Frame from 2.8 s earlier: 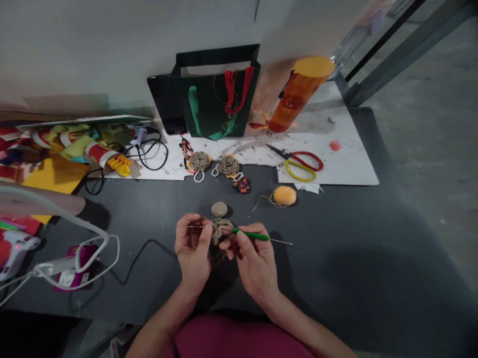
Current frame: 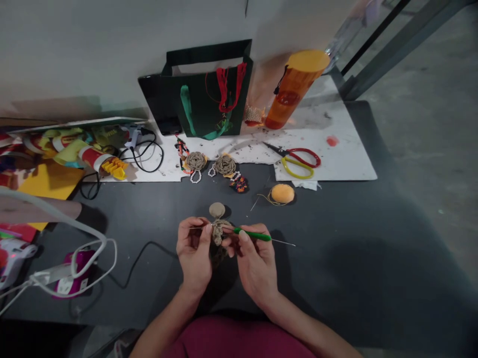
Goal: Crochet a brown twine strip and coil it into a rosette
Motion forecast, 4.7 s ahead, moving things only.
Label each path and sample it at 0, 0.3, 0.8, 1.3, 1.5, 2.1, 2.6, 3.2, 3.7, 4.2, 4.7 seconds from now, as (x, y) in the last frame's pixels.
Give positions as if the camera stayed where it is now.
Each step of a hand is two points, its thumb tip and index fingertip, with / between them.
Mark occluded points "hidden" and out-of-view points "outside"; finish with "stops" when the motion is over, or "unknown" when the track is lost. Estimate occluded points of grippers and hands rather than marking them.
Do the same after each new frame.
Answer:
green-handled crochet hook: (254, 235) (255, 234) (256, 238) (258, 265) (260, 260) (265, 256) (262, 243) (257, 232) stops
left hand: (209, 225)/(202, 225) (212, 223)/(202, 219) (214, 225)/(208, 217) (213, 227)/(210, 215) (215, 227)/(211, 215) (217, 235)/(219, 213) (218, 233)/(218, 214) (214, 230)/(215, 214) (217, 233)/(216, 214) stops
right hand: (241, 233)/(243, 233) (242, 232)/(245, 232) (243, 235)/(246, 237) (241, 254)/(238, 256) (242, 252)/(240, 251) (245, 250)/(246, 248) (247, 243)/(246, 244) (245, 231)/(248, 234) (248, 228)/(249, 231) stops

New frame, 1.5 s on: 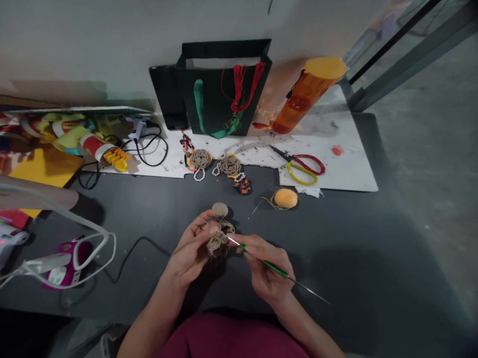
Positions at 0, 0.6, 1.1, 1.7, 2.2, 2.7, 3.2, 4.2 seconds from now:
green-handled crochet hook: (266, 264) (271, 260) (269, 246) (262, 234) stops
left hand: (219, 226)/(214, 214) (222, 235)/(223, 213) (222, 233)/(222, 214) (219, 230)/(220, 214) (221, 233)/(221, 213) (223, 234)/(222, 213) (224, 233)/(223, 214) (227, 235)/(229, 218)
right hand: (246, 254)/(247, 253) (249, 252)/(254, 250) (252, 245)/(253, 246) (250, 233)/(252, 236) stops

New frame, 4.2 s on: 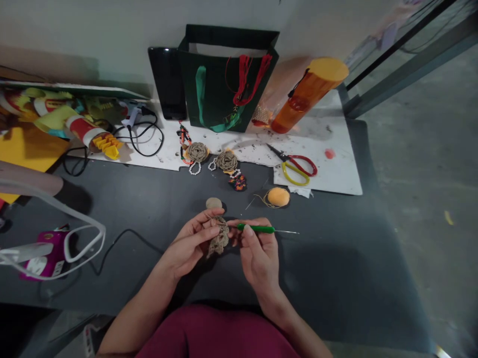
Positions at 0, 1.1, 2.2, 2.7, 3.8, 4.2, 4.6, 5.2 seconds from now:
green-handled crochet hook: (256, 229) (254, 240) (253, 236) (249, 248) (257, 246) (258, 246) (254, 243) (255, 242)
left hand: (221, 229)/(223, 213) (221, 225)/(218, 209) (220, 228)/(217, 211) (223, 229)/(219, 213) (227, 237)/(227, 224) (225, 233)/(229, 231) (220, 223)/(219, 223) (222, 225)/(217, 225)
right hand: (245, 227)/(245, 228) (237, 233)/(236, 232) (235, 231)/(233, 227) (226, 235)/(223, 234) (235, 233)/(230, 237) (235, 233)/(230, 235) (233, 233)/(231, 232) (236, 235)/(237, 232)

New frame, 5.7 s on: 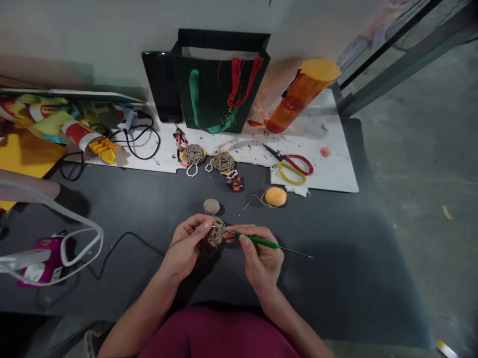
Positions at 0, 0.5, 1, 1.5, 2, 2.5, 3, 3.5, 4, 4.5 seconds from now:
green-handled crochet hook: (258, 240) (250, 242) (242, 233) (251, 230) (261, 234) (266, 235) (259, 228) (266, 225) (254, 250) (256, 255)
crocheted brown twine strip: (215, 234) (214, 235) (212, 235) (213, 239) (209, 245) (211, 249) (210, 249) (211, 247) (211, 238) (213, 238)
left hand: (216, 222)/(213, 223) (209, 222)/(209, 221) (207, 224)/(206, 226) (216, 223)/(207, 229) (217, 232)/(212, 235) (217, 239)/(219, 237) (213, 245)/(221, 240) (215, 242)/(219, 235) (220, 238)/(219, 228) (221, 239)/(221, 230)
right hand: (241, 236)/(240, 235) (232, 235)/(234, 234) (231, 231)/(234, 228) (239, 226)/(238, 225) (248, 231)/(246, 232) (251, 234)/(250, 236) (247, 228)/(243, 233) (256, 224)/(253, 229) (219, 242)/(221, 237) (228, 233)/(226, 241)

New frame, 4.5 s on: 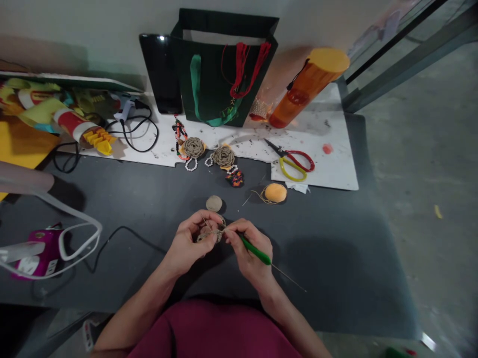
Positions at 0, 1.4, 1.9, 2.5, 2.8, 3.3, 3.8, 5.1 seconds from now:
green-handled crochet hook: (255, 251) (260, 252) (258, 247) (257, 251) (262, 250) (267, 248) (280, 250) (299, 276)
crocheted brown twine strip: (211, 234) (216, 234) (214, 232) (213, 232) (217, 232) (217, 231) (226, 227) (207, 281)
left hand: (220, 234)/(220, 225) (229, 237)/(228, 230) (226, 233)/(223, 234) (225, 233)/(224, 231) (229, 237)/(226, 237) (227, 233)/(225, 236) (224, 234)/(238, 222) (157, 210)/(159, 199)
right hand: (228, 228)/(225, 236) (237, 224)/(234, 233) (234, 227)/(229, 226) (231, 227)/(228, 233) (238, 224)/(235, 232) (243, 220)/(243, 229) (259, 218)/(255, 225) (252, 245)/(255, 243)

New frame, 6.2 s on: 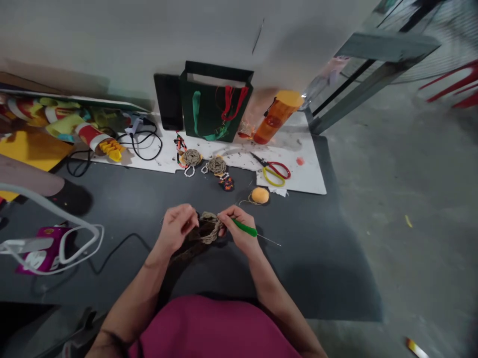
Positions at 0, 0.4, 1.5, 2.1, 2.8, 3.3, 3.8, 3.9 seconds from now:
green-handled crochet hook: (245, 228) (244, 229) (246, 234) (232, 231) (218, 234) stops
crocheted brown twine strip: (208, 229) (214, 222) (217, 230) (213, 231) (212, 228) (220, 236) (217, 241) (217, 242)
left hand: (197, 207)/(199, 224) (208, 213)/(204, 226) (220, 228)/(222, 210) (217, 228)/(219, 208) (214, 222)/(214, 204) (217, 227)/(223, 229) (212, 213)/(211, 218) (217, 218)/(217, 218)
right hand: (217, 214)/(221, 220) (217, 215)/(221, 220) (217, 222)/(218, 226) (237, 224)/(224, 221) (221, 217)/(220, 221) (226, 214)/(226, 219) (221, 218)/(220, 222) (220, 221)/(218, 223)

